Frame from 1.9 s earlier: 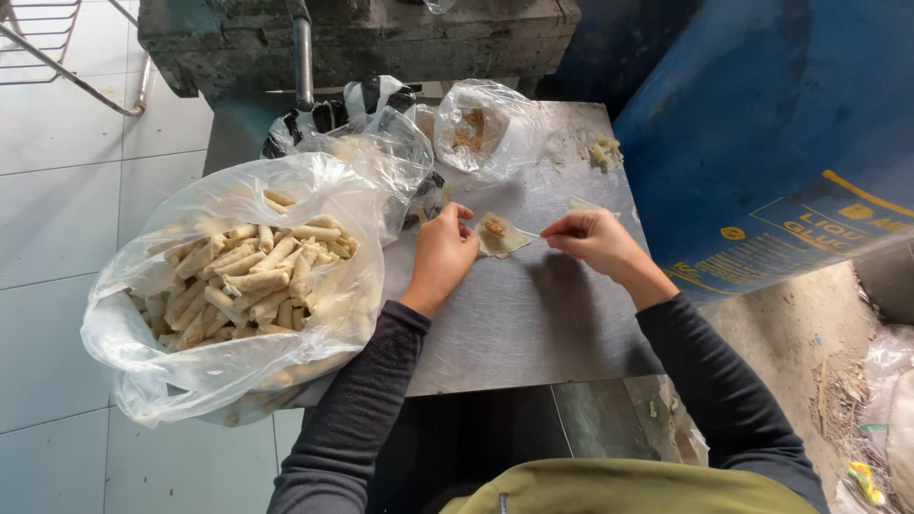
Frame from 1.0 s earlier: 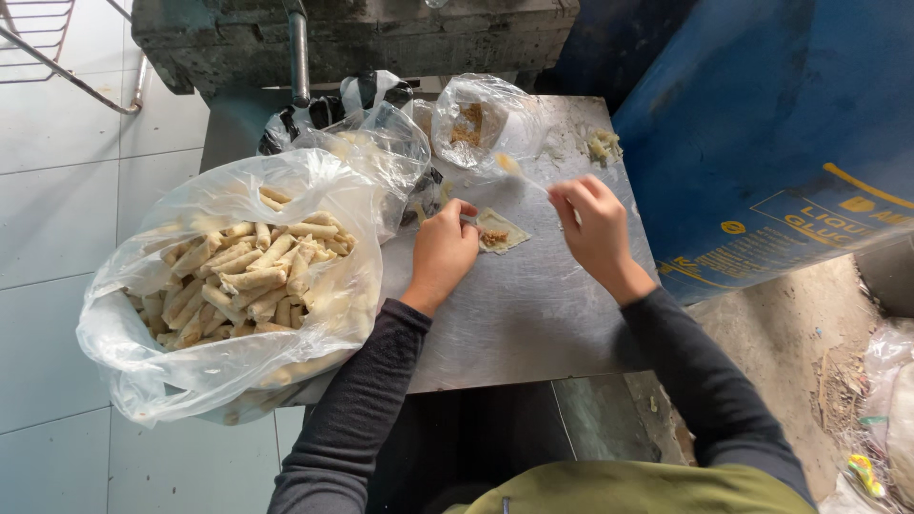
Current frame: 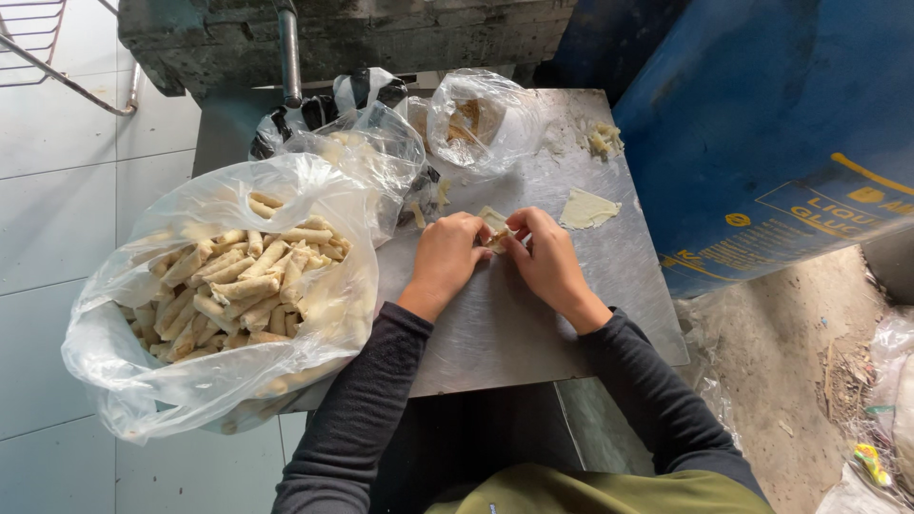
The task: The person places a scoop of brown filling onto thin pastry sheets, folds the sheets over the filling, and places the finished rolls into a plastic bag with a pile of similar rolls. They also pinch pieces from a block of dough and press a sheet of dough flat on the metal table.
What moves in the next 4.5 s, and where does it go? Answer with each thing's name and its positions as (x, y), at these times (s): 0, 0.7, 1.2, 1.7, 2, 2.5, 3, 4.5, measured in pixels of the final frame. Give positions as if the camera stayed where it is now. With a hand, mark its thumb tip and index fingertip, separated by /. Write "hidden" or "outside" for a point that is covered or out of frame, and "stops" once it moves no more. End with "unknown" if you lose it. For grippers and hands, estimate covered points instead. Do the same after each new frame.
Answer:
thin pastry wrapper for a filled roll: (494, 228) (495, 226) (491, 219) (493, 218) (494, 215) (495, 197) (490, 180) hidden
thin pastry wrapper for a filled roll: (587, 210) (587, 210) (587, 210) (587, 210) (587, 210) (587, 210) (575, 216) (503, 226)
left hand: (492, 253)/(483, 237) (496, 213)/(489, 207) (493, 216)/(484, 215) (495, 211)/(486, 210) (495, 209)/(488, 207) (494, 173)/(481, 169) (496, 174)/(479, 175) (493, 230)/(472, 220)
right hand: (505, 235)/(512, 223) (488, 225)/(498, 217) (490, 216)/(501, 215) (494, 210)/(499, 206) (488, 204)/(495, 197) (488, 166)/(501, 163) (574, 211)/(572, 207) (488, 108)/(488, 104)

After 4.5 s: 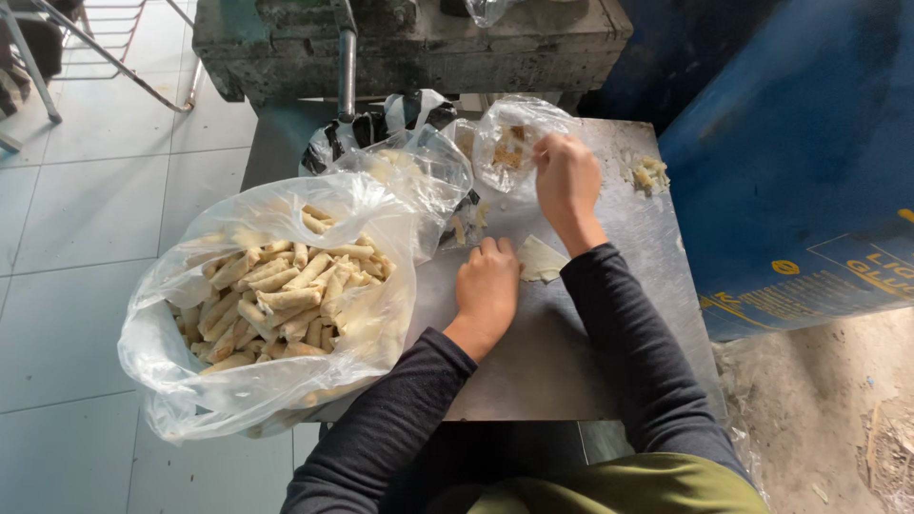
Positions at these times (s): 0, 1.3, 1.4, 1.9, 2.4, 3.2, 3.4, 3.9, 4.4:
small clear plastic spoon: (526, 143) (531, 156) (532, 158) (558, 184) (561, 267) (584, 239) (555, 175) hidden hidden
left hand: (525, 259)/(505, 247) (504, 263)/(502, 254) (512, 258)/(505, 252) (514, 273)/(494, 265) (504, 273)/(493, 261) (518, 269)/(510, 265) (512, 263)/(516, 256) (528, 273)/(522, 264) (532, 285)/(526, 278)
right hand: (532, 140)/(532, 135) (536, 148)/(537, 142) (538, 147)/(539, 142) (593, 196)/(588, 192) (598, 279)/(594, 275) (623, 256)/(625, 252) (570, 173)/(573, 170) (568, 276)/(578, 270) (549, 275)/(544, 263)

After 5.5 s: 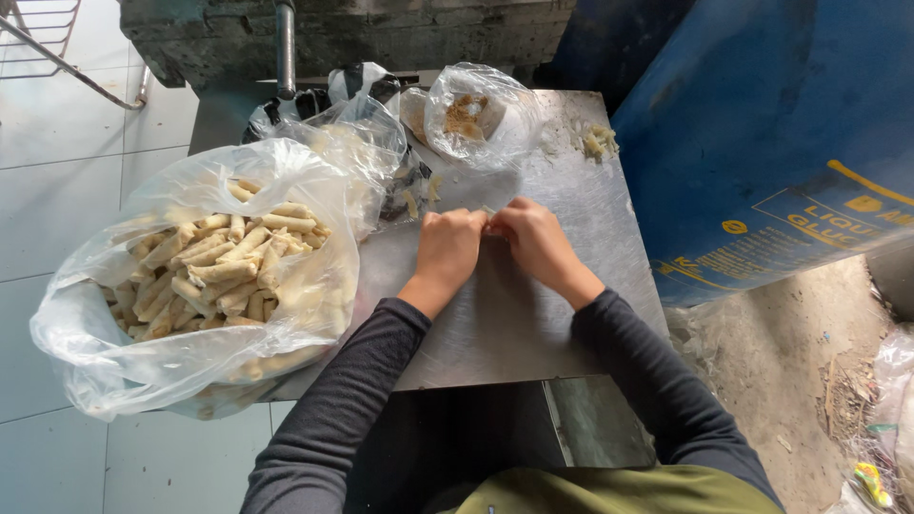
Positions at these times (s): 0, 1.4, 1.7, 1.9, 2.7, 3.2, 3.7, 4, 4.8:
thin pastry wrapper for a filled roll: (488, 220) (486, 224) (485, 221) (484, 221) (478, 202) hidden hidden hidden hidden
clear plastic bag of pastry sheets: (340, 146) (340, 146) (340, 146) (340, 146) (340, 146) (340, 146) (352, 159) (392, 203) (411, 231)
left hand: (488, 219)/(487, 224) (480, 227)/(475, 225) (482, 221)/(476, 219) (484, 224)/(479, 221) (489, 201)/(478, 190) (208, 280)/(185, 283) (357, 351)/(325, 325) (450, 352)/(436, 328) (443, 335)/(399, 290)
right hand: (488, 221)/(483, 220) (488, 223)/(496, 218) (486, 215)/(492, 209) (485, 214)/(488, 208) (526, 189)/(497, 171) (514, 159)/(500, 153) (408, 113)/(395, 109) (559, 223)/(550, 215) (484, 276)/(452, 242)

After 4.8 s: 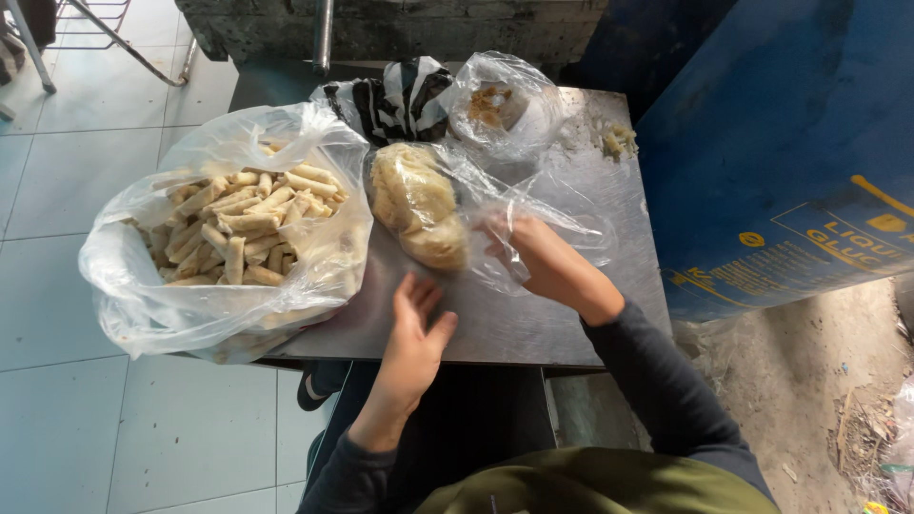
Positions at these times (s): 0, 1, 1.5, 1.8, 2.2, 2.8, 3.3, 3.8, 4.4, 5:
clear plastic bag of pastry sheets: (428, 208) (438, 187) (438, 191) (439, 191) (435, 191) (399, 162) (410, 168) (396, 175) stops
stack of triangular pastry sheets: hidden (452, 209) (459, 219) (463, 219) (459, 222) (594, 109) (583, 181) (520, 208) (512, 229) (507, 236)
left hand: (451, 315)/(413, 269) (477, 270)/(449, 228) (481, 278)/(452, 234) (484, 276)/(454, 232) (459, 248)/(478, 232) (281, 136)/(302, 96) (213, 21)/(234, 7) (504, 190)/(526, 191) (495, 210)/(519, 225) (506, 227)/(513, 234)
right hand: (496, 260)/(467, 223) (457, 212)/(444, 183) (436, 244)/(436, 196) (435, 246)/(433, 202) (443, 224)/(427, 185) (628, 120)/(623, 78) (603, 179)/(599, 155) (531, 199)/(535, 170) (531, 239)/(528, 231) (521, 236)/(520, 231)

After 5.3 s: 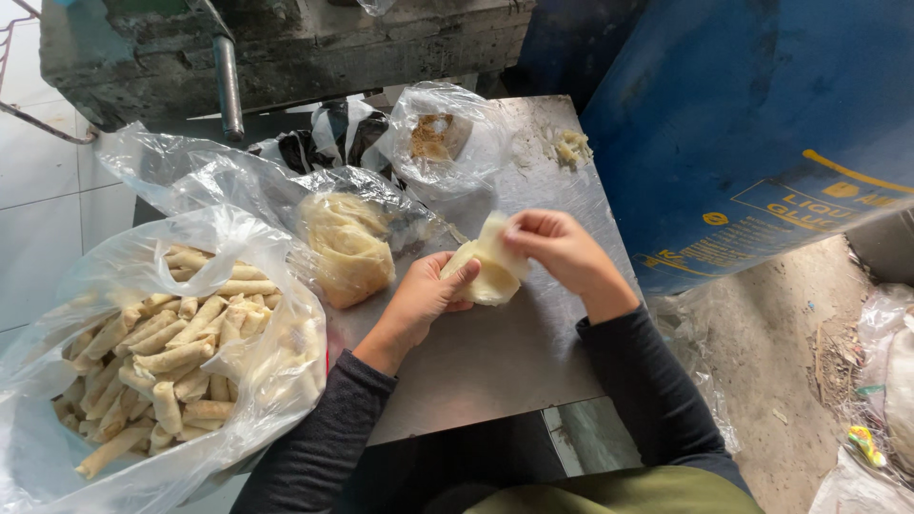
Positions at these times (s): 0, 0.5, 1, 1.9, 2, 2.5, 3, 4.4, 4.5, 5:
thin triangular pastry sheet: (500, 243) (517, 173) (510, 176) (517, 183) (517, 183) (517, 183) hidden hidden hidden hidden
thin triangular pastry sheet: hidden hidden hidden hidden hidden (484, 251) (513, 181) stops
left hand: (475, 262)/(482, 265) (475, 262)/(480, 262) (470, 257)/(477, 258) (445, 239)/(477, 257) (467, 259)/(483, 257) (467, 261)/(473, 257) (468, 262)/(474, 259) (472, 263)/(481, 257) (480, 276)/(480, 254) (444, 240)/(474, 254)
right hand: (509, 233)/(501, 234) (518, 180)/(507, 174) (509, 182)/(496, 176) (505, 273)/(498, 265) (502, 261)/(497, 256) (493, 246)/(488, 241) (524, 190)/(513, 185) (496, 262)/(487, 254) (493, 250)/(485, 243) (479, 274)/(470, 253)

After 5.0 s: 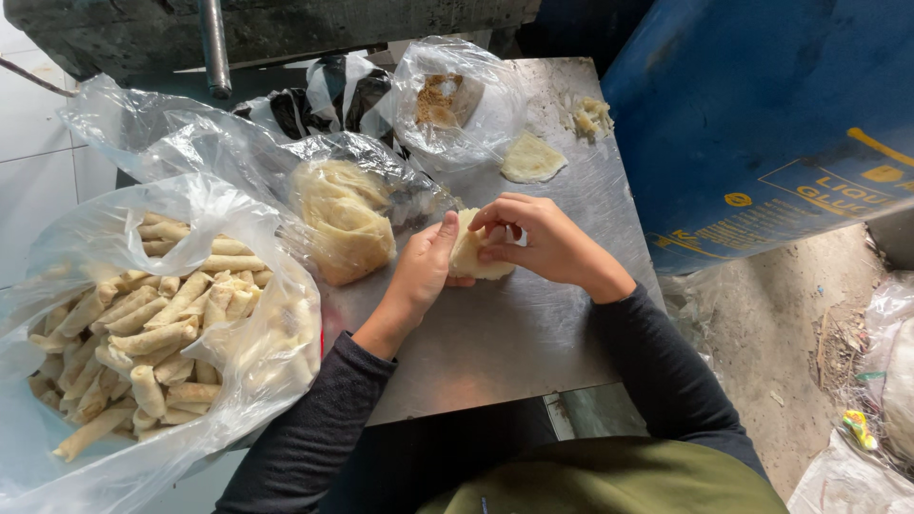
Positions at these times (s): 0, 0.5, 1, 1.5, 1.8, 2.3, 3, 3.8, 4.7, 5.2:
thin triangular pastry sheet: hidden hidden (539, 187) (520, 158) (522, 157) (522, 156) (520, 157) (524, 161) (519, 162) (535, 163)
left hand: (449, 213)/(480, 229) (492, 256)/(487, 231) (467, 230)/(477, 220) (464, 221)/(477, 217) (471, 221)/(483, 218) (475, 226)/(482, 219) (475, 234)/(480, 224) (474, 234)/(481, 223) (474, 236)/(480, 226) (462, 226)/(483, 223)
right hand: (485, 251)/(476, 228) (481, 233)/(476, 228) (559, 152)/(531, 155) (538, 147)/(527, 142) (530, 151)/(523, 146) (511, 161)/(522, 151) (513, 171)/(508, 167) (526, 179)/(520, 164) (530, 174)/(510, 165) (493, 264)/(489, 241)

